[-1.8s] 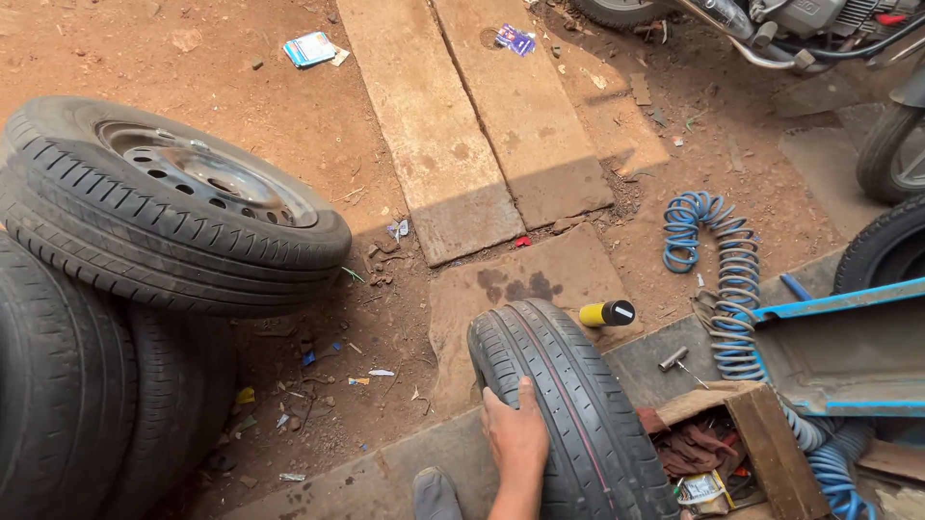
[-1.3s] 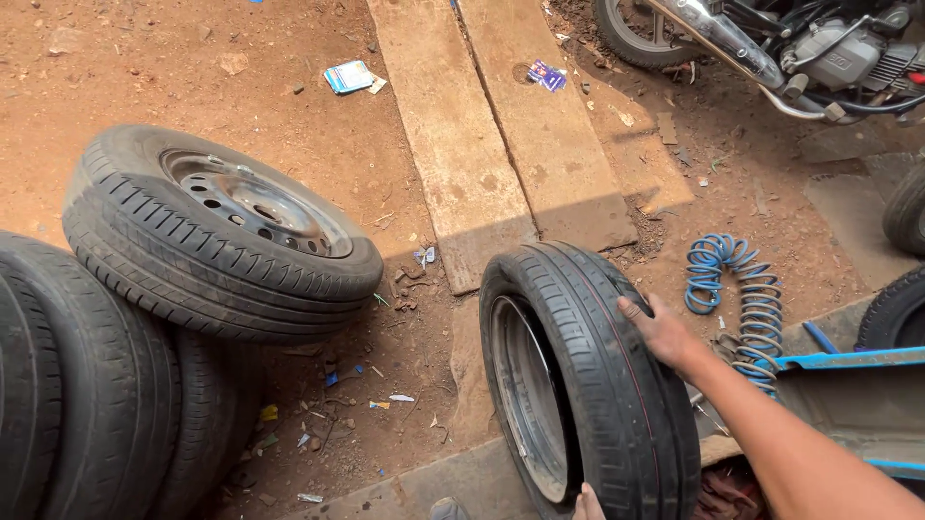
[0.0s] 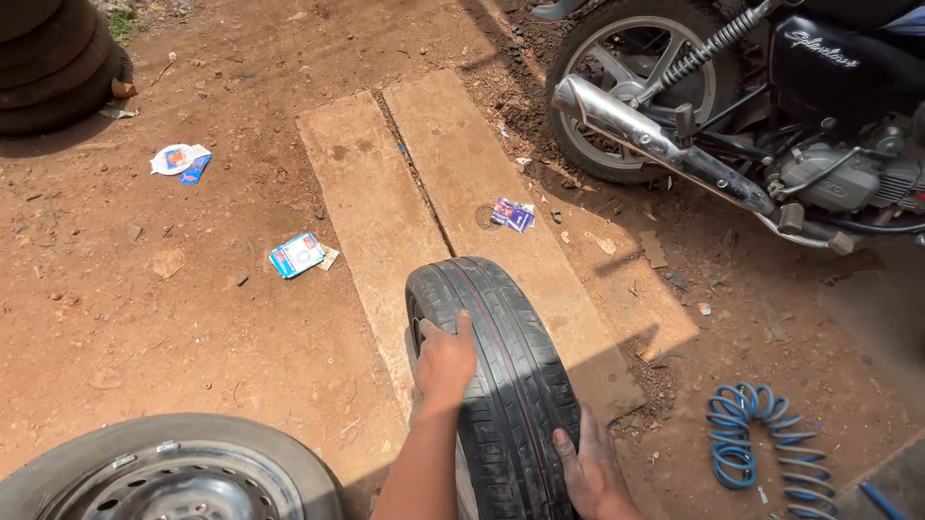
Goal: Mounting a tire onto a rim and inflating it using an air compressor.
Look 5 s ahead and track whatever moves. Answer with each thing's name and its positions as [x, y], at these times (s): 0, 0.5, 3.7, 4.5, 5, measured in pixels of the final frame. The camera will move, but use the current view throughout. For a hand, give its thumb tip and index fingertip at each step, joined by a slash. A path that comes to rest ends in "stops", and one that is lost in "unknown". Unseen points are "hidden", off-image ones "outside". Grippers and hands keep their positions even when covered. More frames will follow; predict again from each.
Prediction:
car tire on black steel rim: [494, 390] [488, 328] [477, 437] [679, 416] [679, 416]
left hand: [466, 315]/[418, 326] [467, 297]/[416, 291] [391, 505]/[379, 514] [640, 471]/[622, 468] outside
right hand: [560, 433]/[589, 404] [486, 233]/[511, 236] [614, 471]/[609, 497] outside outside

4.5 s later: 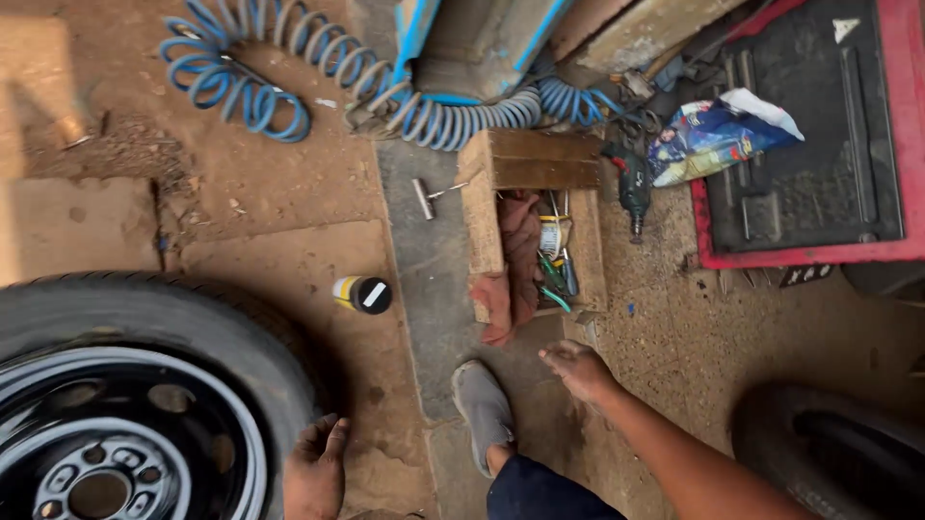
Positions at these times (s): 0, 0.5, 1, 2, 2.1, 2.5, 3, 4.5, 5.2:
small red valve core tool: hidden [698, 370] [698, 370] [679, 282] [679, 283] [700, 274] hidden outside [1, 413]
left hand: [342, 419]/[337, 419] [429, 348]/[414, 348] [612, 255]/[593, 254] [646, 306]/[625, 315] [645, 307]/[623, 316] [678, 300]/[656, 296] [620, 322]/[622, 328] [23, 442]/[11, 446] [20, 435]/[23, 424]
right hand: [543, 357]/[546, 358] [692, 330]/[689, 337] [704, 352]/[707, 350] [671, 294]/[674, 289] [672, 294]/[673, 290] [672, 265]/[668, 273] [651, 316]/[643, 312] outside outside

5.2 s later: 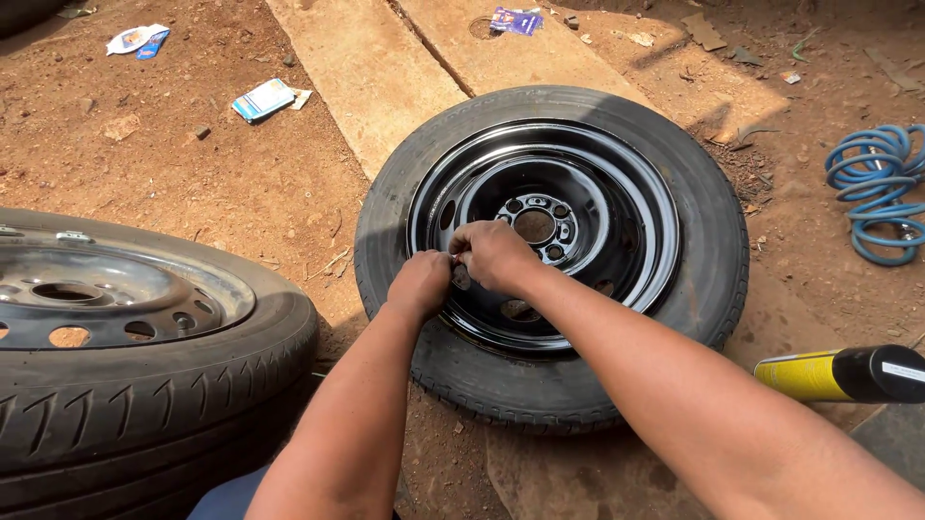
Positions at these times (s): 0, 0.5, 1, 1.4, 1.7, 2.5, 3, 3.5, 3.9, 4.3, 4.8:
small red valve core tool: [457, 259] [450, 258] [462, 249] [464, 242] [462, 257] [459, 243] [458, 245] [461, 236] [460, 240] hidden hidden
left hand: [443, 271]/[448, 268] [450, 269]/[442, 269] [455, 276]/[452, 263] [454, 279]/[451, 269] [458, 276]/[456, 264] [470, 257]/[462, 253] [463, 257]/[462, 246] stops
right hand: [461, 256]/[454, 252] [444, 254]/[466, 253] [451, 244]/[470, 234] [457, 247]/[472, 240] [456, 243]/[484, 245] [461, 237]/[476, 239] [449, 238]/[479, 245] [457, 244]/[480, 244] [461, 248]/[469, 233] [455, 243]/[476, 251] [455, 238]/[476, 249]

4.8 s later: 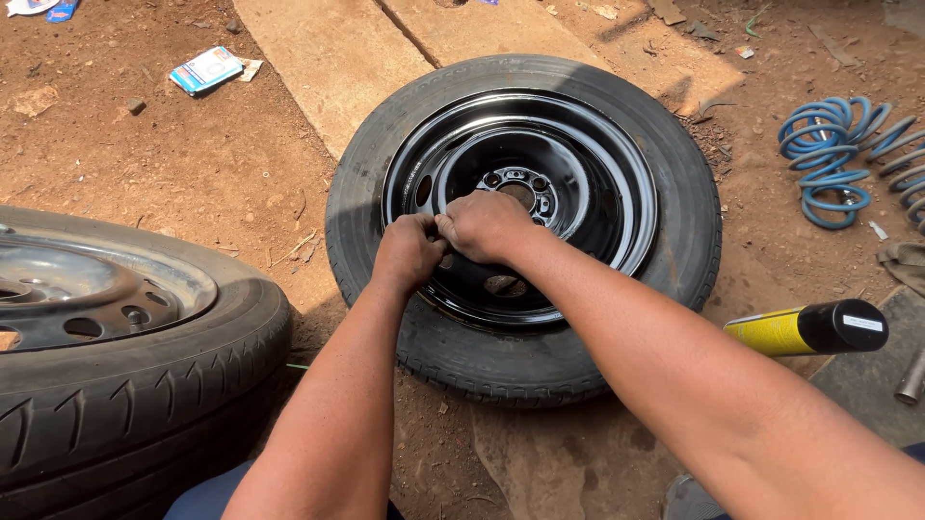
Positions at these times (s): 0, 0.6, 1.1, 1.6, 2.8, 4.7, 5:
small red valve core tool: hidden hidden hidden hidden [443, 244] outside outside
blue coiled air hose with inflator nozzle: [847, 156] [847, 156] [847, 156] [847, 156] [847, 156] outside outside
left hand: [445, 243]/[446, 234] [445, 243]/[441, 233] [439, 242]/[436, 230] [429, 238]/[437, 230] [425, 243]/[425, 247] unknown
right hand: [438, 221]/[459, 232] [432, 223]/[458, 237] [434, 221]/[458, 233] [432, 221]/[450, 223] [440, 228]/[461, 232] [792, 169]/[822, 161] outside

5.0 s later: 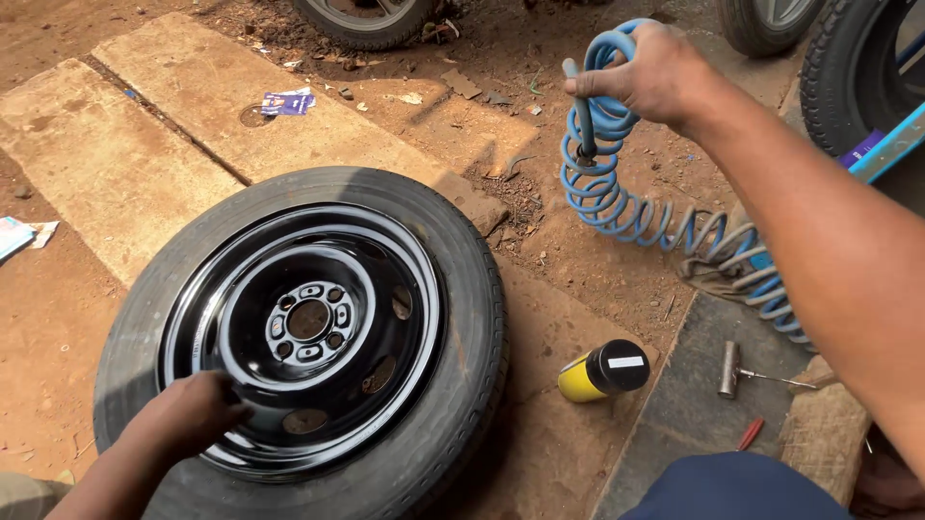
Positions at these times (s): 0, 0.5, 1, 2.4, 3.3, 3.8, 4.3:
blue coiled air hose with inflator nozzle: [629, 214] [436, 439] [453, 440] [494, 408] [522, 419] [522, 417] [516, 405]
left hand: [249, 414]/[238, 395] [431, 329]/[362, 222] [393, 258]/[401, 241] [334, 265]/[353, 251] [337, 373]/[335, 373] [345, 390]/[328, 382] [341, 395]/[319, 392]
right hand: [568, 90]/[603, 84] [352, 45]/[370, 89] [302, 139]/[335, 182] [366, 250]/[300, 191] [353, 354]/[350, 316] [356, 362]/[362, 318] [347, 402]/[372, 377]

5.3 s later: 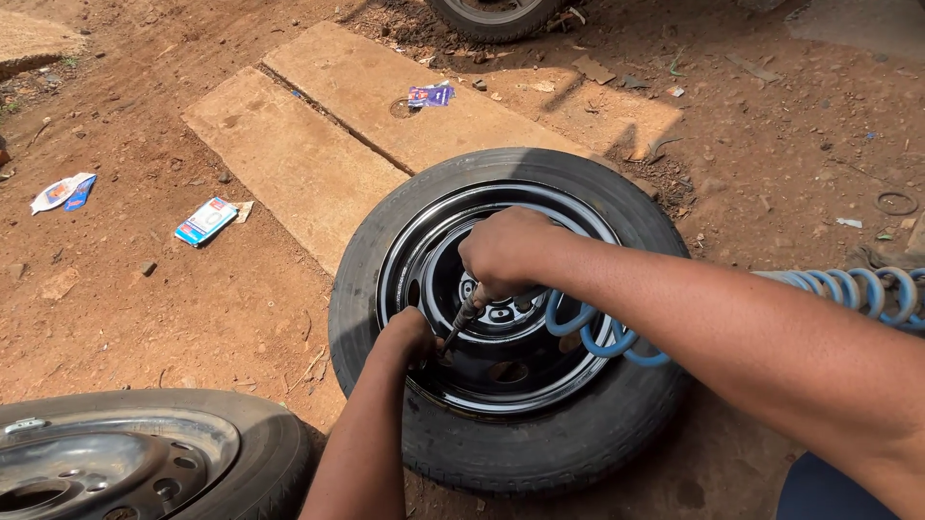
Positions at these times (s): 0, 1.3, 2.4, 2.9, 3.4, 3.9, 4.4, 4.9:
blue coiled air hose with inflator nozzle: [614, 335] [603, 339] [602, 346] [602, 351] [604, 354] [606, 361] stops
left hand: [442, 347]/[420, 351] [442, 366]/[422, 364] [442, 371]/[420, 372] [441, 372]/[427, 376] [441, 373]/[430, 379] [436, 378]/[426, 380] stops
right hand: [479, 313]/[499, 286] [472, 317]/[490, 303] [471, 323]/[490, 305] [475, 324]/[486, 309] [478, 326]/[489, 311] [483, 329]/[497, 317] stops

